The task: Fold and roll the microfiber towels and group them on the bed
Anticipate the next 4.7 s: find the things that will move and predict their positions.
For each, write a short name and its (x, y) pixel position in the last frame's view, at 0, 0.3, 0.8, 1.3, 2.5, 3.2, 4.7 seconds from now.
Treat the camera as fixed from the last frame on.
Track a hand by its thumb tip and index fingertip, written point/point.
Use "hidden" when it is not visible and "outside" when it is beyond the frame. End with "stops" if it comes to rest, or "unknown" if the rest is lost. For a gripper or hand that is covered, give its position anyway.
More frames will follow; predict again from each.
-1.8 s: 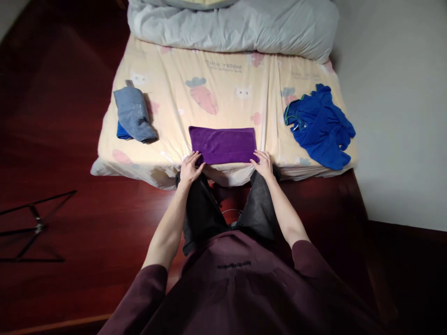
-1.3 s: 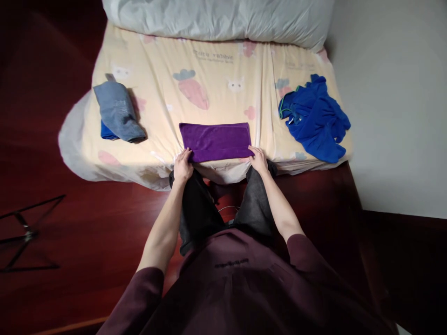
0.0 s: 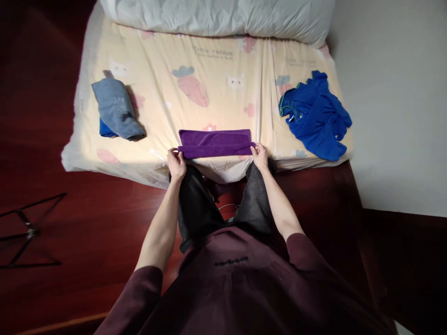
left hand: (180, 152)/(177, 150) (179, 151)/(177, 151) (182, 154)/(181, 151) (196, 161)/(192, 145) (183, 154)/(180, 146) (180, 147)/(174, 142) (198, 157)/(190, 142)
right hand: (251, 146)/(252, 144) (251, 147)/(253, 144) (254, 146)/(253, 146) (247, 155)/(244, 146) (248, 143)/(250, 141) (247, 141)/(250, 142) (235, 149)/(232, 140)

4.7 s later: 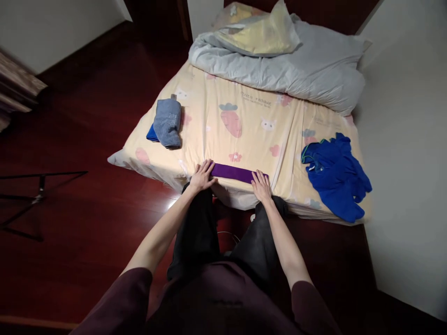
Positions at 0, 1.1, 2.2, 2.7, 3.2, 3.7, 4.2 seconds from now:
purple microfiber towel: (234, 173) (235, 170) (167, 102) (173, 104) (173, 104) (171, 103) (171, 100)
left hand: (217, 179)/(215, 163) (224, 157)/(220, 160) (184, 101)/(178, 94) (187, 100)/(181, 89) (188, 101)/(184, 92) (188, 100)/(184, 93) (181, 96)/(172, 78)
right hand: (253, 182)/(252, 172) (253, 183)/(250, 172) (174, 131)/(182, 120) (172, 126)/(183, 117) (170, 124)/(183, 116) (165, 122)/(181, 116) (170, 124)/(187, 109)

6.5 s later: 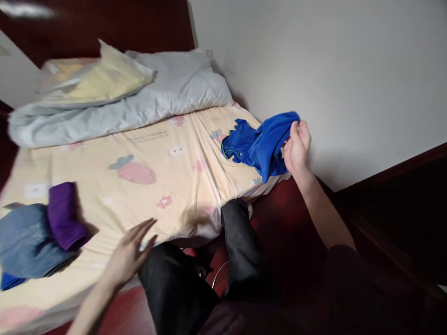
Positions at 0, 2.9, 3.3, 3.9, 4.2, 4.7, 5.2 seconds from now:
long blue microfiber towel: (274, 141) outside (161, 246) (161, 202) (174, 213) (178, 184) (169, 169)
right hand: (292, 126)/(277, 128) (257, 284)/(258, 285) (247, 175)/(245, 175) (265, 154)/(261, 150) (265, 151)/(261, 149) (243, 136)/(241, 135) (242, 152)/(238, 148)

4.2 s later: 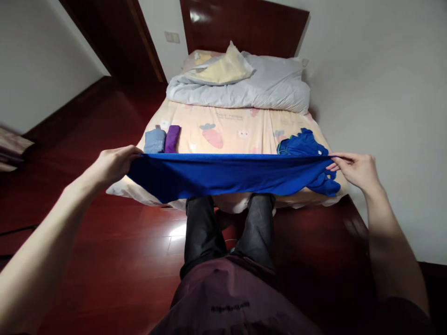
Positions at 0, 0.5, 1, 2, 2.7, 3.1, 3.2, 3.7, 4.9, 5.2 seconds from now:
long blue microfiber towel: (230, 173) (234, 159) (236, 144) (233, 169) (230, 170) stops
right hand: (330, 157)/(326, 155) (310, 142)/(309, 141) (300, 155)/(298, 152) (288, 188)/(286, 189) (226, 174)/(226, 166) (230, 173)/(231, 166) (238, 173)/(239, 165) (269, 171)/(273, 165) (228, 172)/(225, 163) (197, 175)/(197, 167)

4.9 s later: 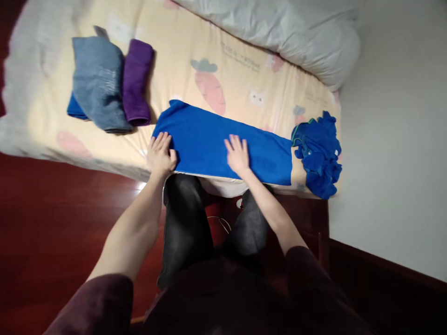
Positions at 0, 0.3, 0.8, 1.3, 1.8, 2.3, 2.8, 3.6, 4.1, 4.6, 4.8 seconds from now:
long blue microfiber towel: (223, 145) (223, 145) (223, 145) (223, 145) (223, 145) (223, 145) (223, 145) (238, 153) (229, 150) stops
left hand: (176, 151)/(172, 135) (174, 151)/(170, 137) (175, 152)/(171, 136) (177, 152)/(172, 136) (176, 152)/(173, 135) (174, 151)/(170, 137) (174, 147)/(172, 133) (176, 106)/(176, 103) (220, 132)/(224, 124) (191, 116)/(186, 103) (182, 121)/(175, 108)
right hand: (229, 156)/(226, 140) (183, 152)/(183, 139) (257, 147)/(263, 136) (283, 144)/(284, 139) (297, 139)/(299, 136) (284, 146)/(287, 141) (232, 157)/(236, 145) stops

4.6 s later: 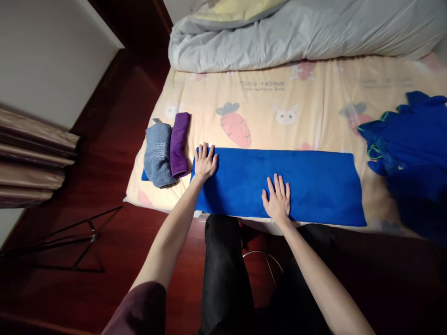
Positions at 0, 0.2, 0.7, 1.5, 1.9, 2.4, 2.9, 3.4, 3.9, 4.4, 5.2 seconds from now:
long blue microfiber towel: (275, 182) (275, 182) (275, 182) (275, 182) (275, 182) (275, 182) (275, 182) (275, 182) (275, 182) (275, 182) (254, 179)
left hand: (217, 158)/(213, 147) (210, 165)/(205, 154) (212, 192)/(206, 179) (213, 188)/(205, 178) (214, 188)/(206, 178) (214, 188)/(206, 179) (211, 213)/(200, 200) (227, 251)/(218, 231) (248, 253)/(247, 234) (274, 253)/(274, 241) (271, 219)/(271, 224)
right hand: (264, 192)/(267, 176) (264, 191)/(267, 177) (269, 194)/(272, 180) (291, 165)/(297, 154) (261, 171)/(261, 160) (336, 162)/(339, 153) (368, 227)/(364, 214) (358, 257)/(347, 249) (338, 245)/(330, 240) (323, 237)/(316, 233) (270, 151)/(272, 152)

